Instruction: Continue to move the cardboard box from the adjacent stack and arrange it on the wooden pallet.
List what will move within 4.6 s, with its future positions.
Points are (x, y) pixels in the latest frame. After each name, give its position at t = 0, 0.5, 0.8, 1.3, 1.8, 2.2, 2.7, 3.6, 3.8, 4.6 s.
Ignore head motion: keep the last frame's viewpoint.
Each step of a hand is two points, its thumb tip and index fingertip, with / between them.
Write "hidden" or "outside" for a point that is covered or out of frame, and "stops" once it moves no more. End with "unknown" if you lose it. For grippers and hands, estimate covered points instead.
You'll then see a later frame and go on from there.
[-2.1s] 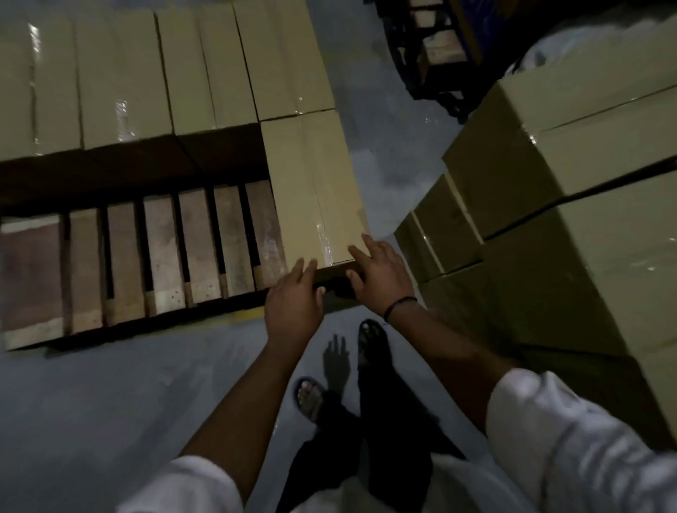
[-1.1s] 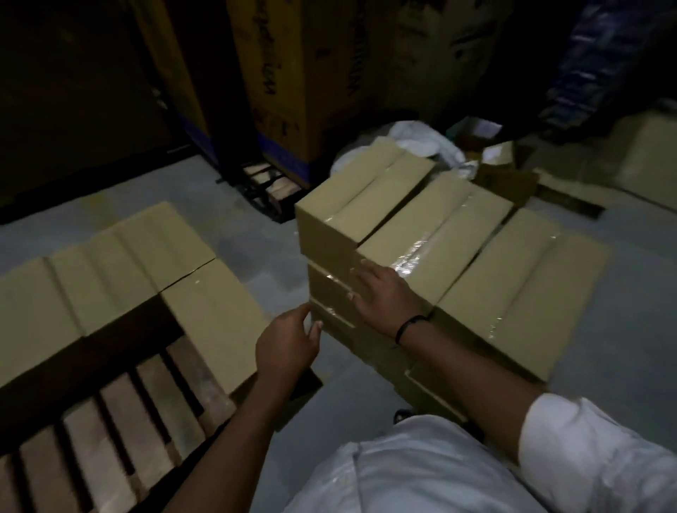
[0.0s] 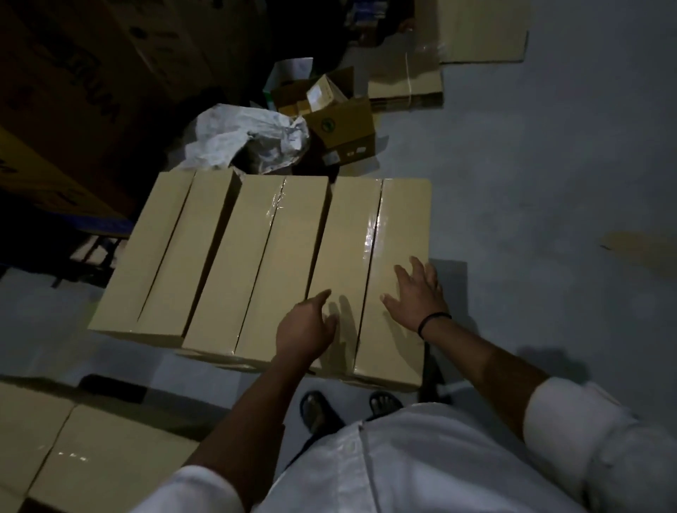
taped cardboard box: (370, 275) (376, 282) (386, 282) (380, 280) (397, 272) (384, 231) (241, 273) outside outside outside
left hand: (337, 312)/(328, 285) (335, 297)/(333, 265) (352, 292)/(354, 255) (355, 290)/(352, 245) (387, 265)/(365, 224) (379, 214)/(340, 169) (222, 283)/(141, 254) outside outside outside
right hand: (383, 295)/(398, 268) (372, 288)/(396, 262) (383, 290)/(406, 263) (373, 281)/(399, 252) (391, 245)/(422, 226) (383, 205)/(414, 169) (226, 276)/(236, 217) outside outside outside

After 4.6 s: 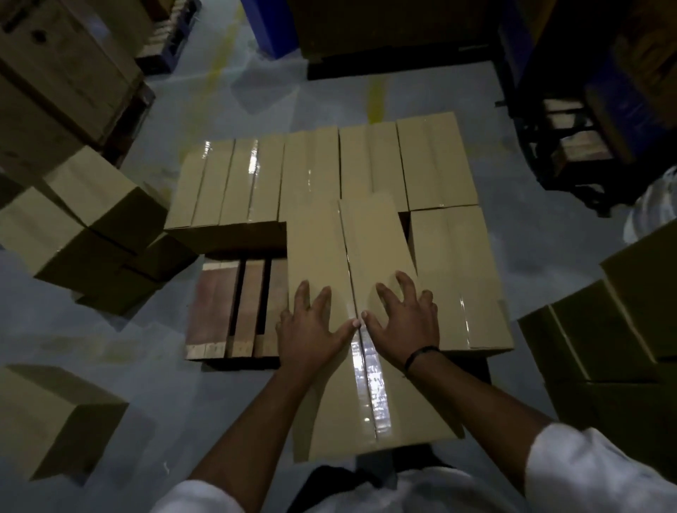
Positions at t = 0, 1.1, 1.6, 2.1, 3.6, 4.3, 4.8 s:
taped cardboard box: (358, 317) (379, 296) (381, 296) (380, 298) (380, 286) stops
left hand: (358, 320)/(325, 287) (374, 313)/(363, 280) (377, 327)/(369, 293) (372, 376)/(368, 329) (361, 358)/(365, 321) stops
right hand: (367, 310)/(381, 285) (381, 302)/(396, 277) (392, 320)/(402, 292) (397, 373)/(412, 327) (398, 362)/(423, 329) (391, 353)/(416, 322) (397, 351)/(420, 313)

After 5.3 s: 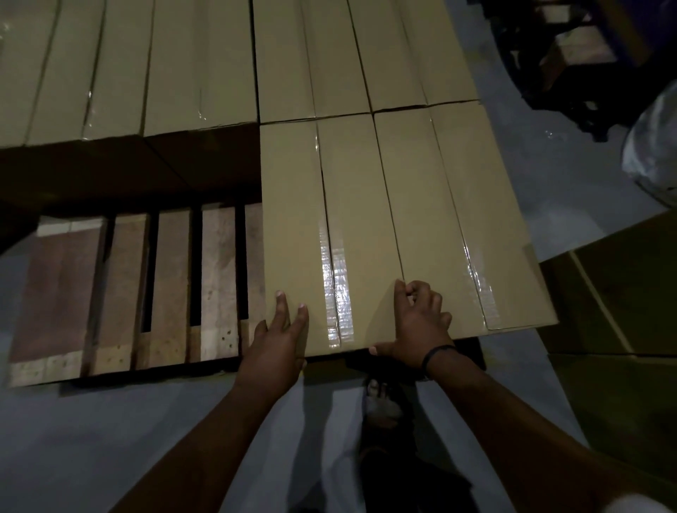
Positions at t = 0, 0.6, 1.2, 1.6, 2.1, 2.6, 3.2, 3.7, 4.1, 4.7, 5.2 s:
left hand: (304, 361)/(304, 302) (309, 332)/(277, 254) unknown
right hand: (369, 350)/(399, 282) (339, 276)/(361, 221) (62, 344)/(167, 175) unknown

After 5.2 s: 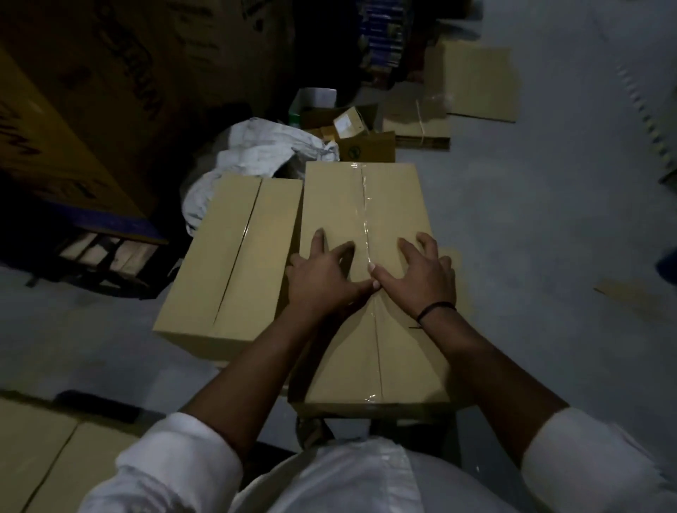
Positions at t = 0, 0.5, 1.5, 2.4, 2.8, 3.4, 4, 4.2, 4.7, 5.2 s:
taped cardboard box: (371, 280) (397, 371) hidden outside outside outside outside outside outside outside
left hand: (380, 283)/(351, 241) (440, 419)/(370, 343) unknown
right hand: (372, 265)/(401, 241) (422, 388)/(441, 319) unknown

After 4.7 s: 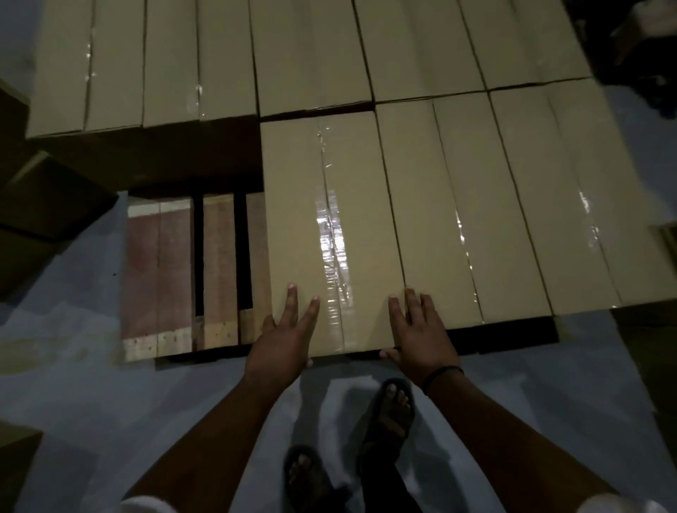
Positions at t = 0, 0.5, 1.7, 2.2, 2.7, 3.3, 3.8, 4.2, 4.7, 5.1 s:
taped cardboard box: (332, 233) (334, 232) (331, 226) (329, 219) stops
left hand: (311, 358)/(316, 296) (303, 358)/(318, 298) (328, 342)/(312, 279) (331, 333)/(319, 285) outside/(293, 361) unknown
right hand: (381, 347)/(395, 291) (387, 358)/(398, 299) (374, 333)/(394, 283) (374, 331)/(394, 281) outside/(594, 302) unknown

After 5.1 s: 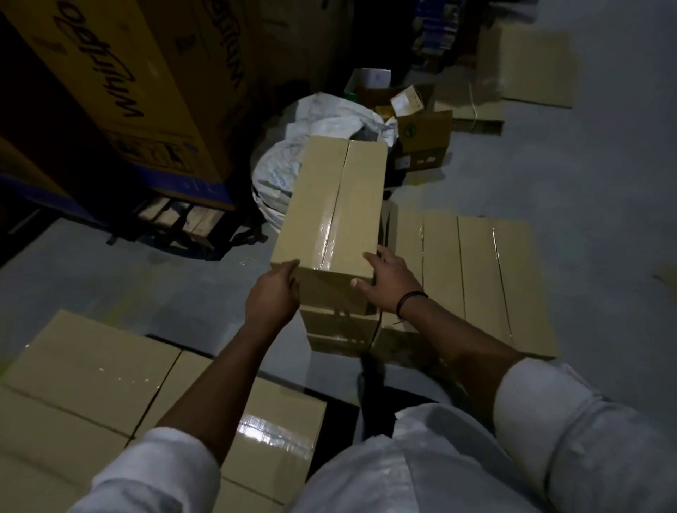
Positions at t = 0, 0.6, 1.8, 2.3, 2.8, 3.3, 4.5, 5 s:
taped cardboard box: (332, 212) (336, 220) (324, 229) (260, 297) outside outside outside outside
left hand: (295, 281)/(295, 260) (312, 223)/(308, 207) (336, 205)/(303, 180) (278, 294)/(207, 272) outside outside unknown
right hand: (353, 281)/(367, 253) (346, 224)/(360, 205) (326, 193)/(347, 175) (256, 283)/(265, 236) outside/(93, 496) outside unknown

